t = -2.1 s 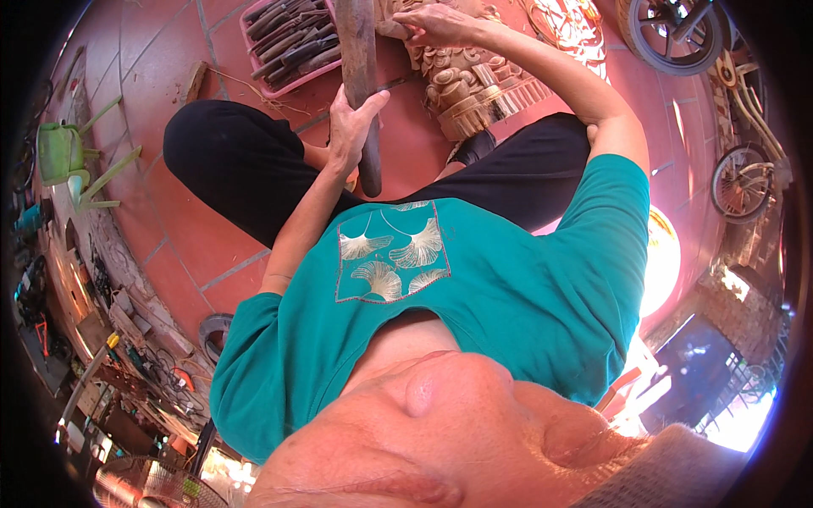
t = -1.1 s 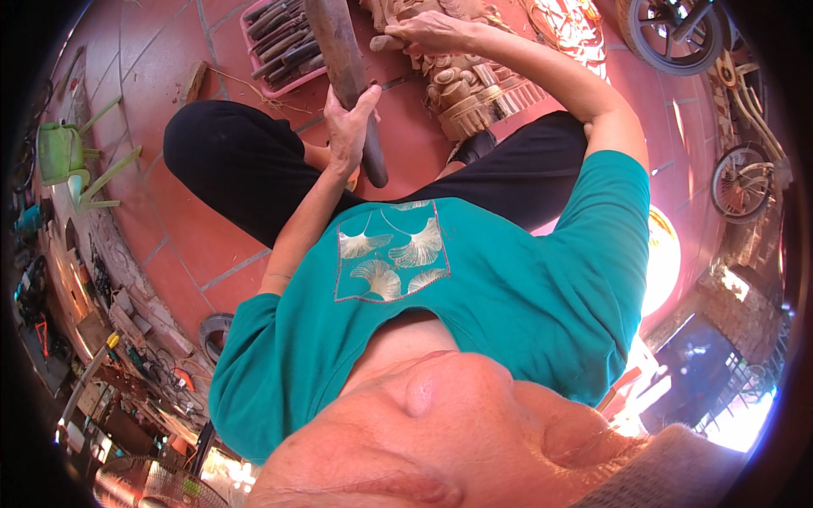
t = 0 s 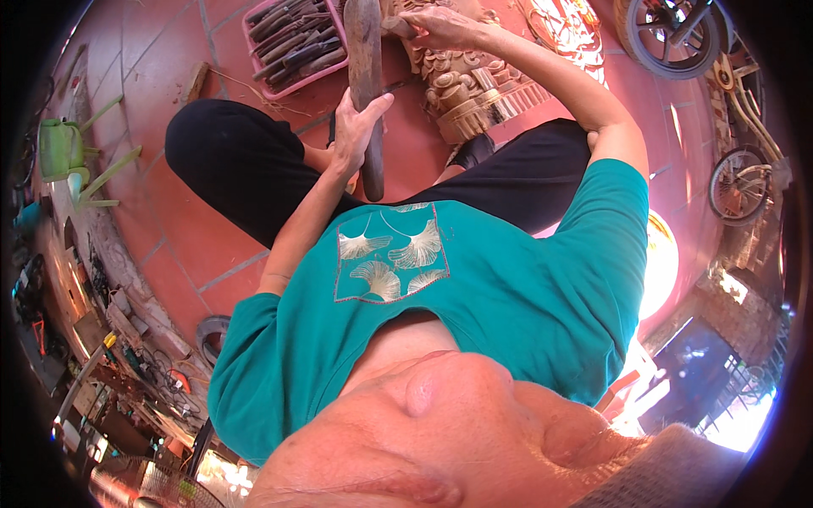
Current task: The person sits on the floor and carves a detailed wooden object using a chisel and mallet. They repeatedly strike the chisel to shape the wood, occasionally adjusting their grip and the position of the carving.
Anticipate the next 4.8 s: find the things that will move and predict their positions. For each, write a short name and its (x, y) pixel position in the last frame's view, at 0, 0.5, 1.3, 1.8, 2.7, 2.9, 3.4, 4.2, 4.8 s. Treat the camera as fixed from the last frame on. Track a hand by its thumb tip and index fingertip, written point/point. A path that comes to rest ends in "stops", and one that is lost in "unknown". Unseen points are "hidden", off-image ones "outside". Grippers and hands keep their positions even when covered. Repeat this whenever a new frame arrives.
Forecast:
wooden-handled chisel: (408, 29) (407, 33) (408, 32) (425, 35) (423, 32) (421, 32) (427, 33) (434, 18) (420, 26)
right hand: (408, 43)/(392, 20) (411, 47)/(392, 23) (414, 45)/(394, 22) (423, 45)/(415, 28) (425, 46)/(420, 31) (423, 46)/(419, 30) (425, 45)/(420, 31) (429, 35)/(434, 23) (424, 41)/(428, 28)

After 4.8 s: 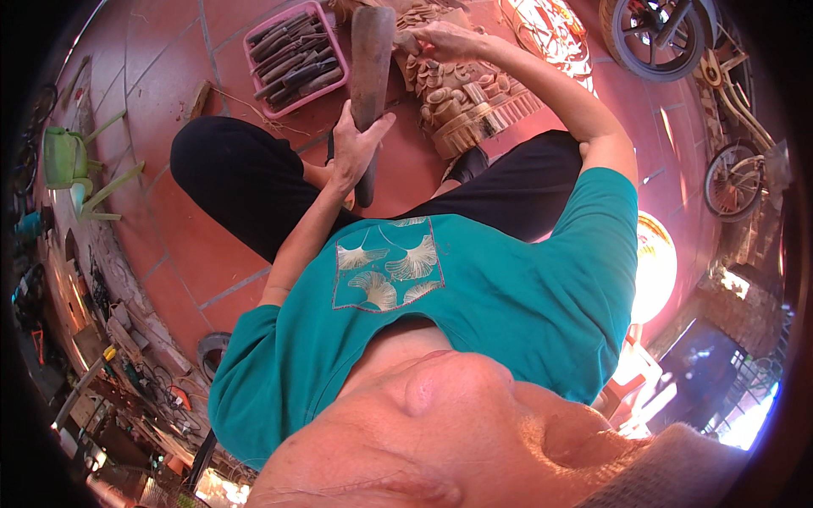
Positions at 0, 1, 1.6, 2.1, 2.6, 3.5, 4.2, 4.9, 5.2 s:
long wooden mallet: (368, 100) (376, 102) (374, 80) (385, 73) (382, 76) (377, 85) stops
wooden-handled chisel: (412, 44) (429, 32) (428, 31) (423, 32) (417, 29) (434, 40) (427, 43) (414, 46) (415, 46)
left hand: (390, 115)/(377, 107) (396, 119)/(383, 110) (402, 100)/(385, 92) (413, 86)/(389, 79) (405, 83)/(389, 83) (405, 96)/(385, 90) stops

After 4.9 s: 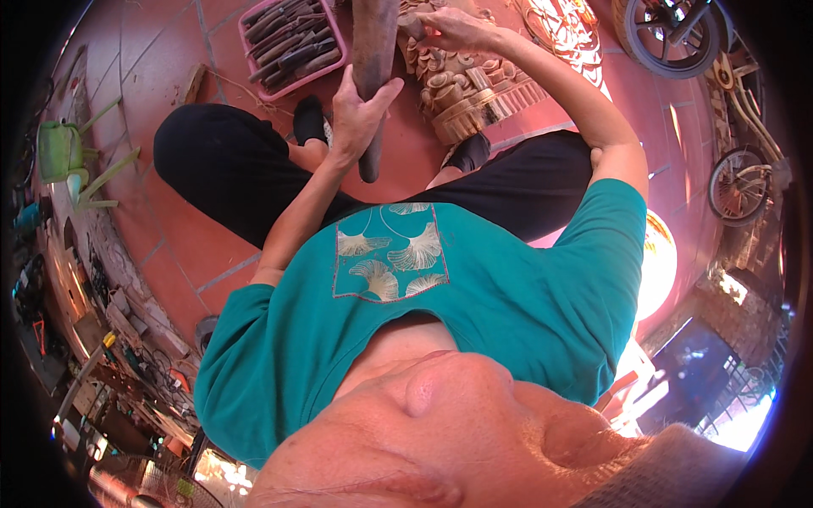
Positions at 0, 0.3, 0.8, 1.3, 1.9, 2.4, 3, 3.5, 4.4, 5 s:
long wooden mallet: (372, 69) (369, 69) (357, 73) (354, 83) (353, 83) (353, 84) (362, 83) (353, 87) stops
wooden-handled chisel: (417, 28) (417, 28) (395, 41) (396, 38) (397, 41) (398, 44) (398, 44) (399, 17) (392, 37) (391, 47)
left hand: (400, 81)/(384, 73) (399, 82)/(380, 75) (383, 78)/(370, 72) (381, 93)/(367, 87) (379, 93)/(365, 91) (379, 96)/(366, 91) (387, 100)/(371, 93) (377, 96)/(365, 92) stops
right hand: (417, 48)/(419, 29) (415, 48)/(428, 32) (402, 58)/(393, 39) (402, 55)/(391, 33) (406, 58)/(389, 34) (406, 58)/(388, 36) (406, 57)/(399, 39) (398, 34)/(398, 14) (395, 53)/(388, 28) (398, 61)/(388, 40)

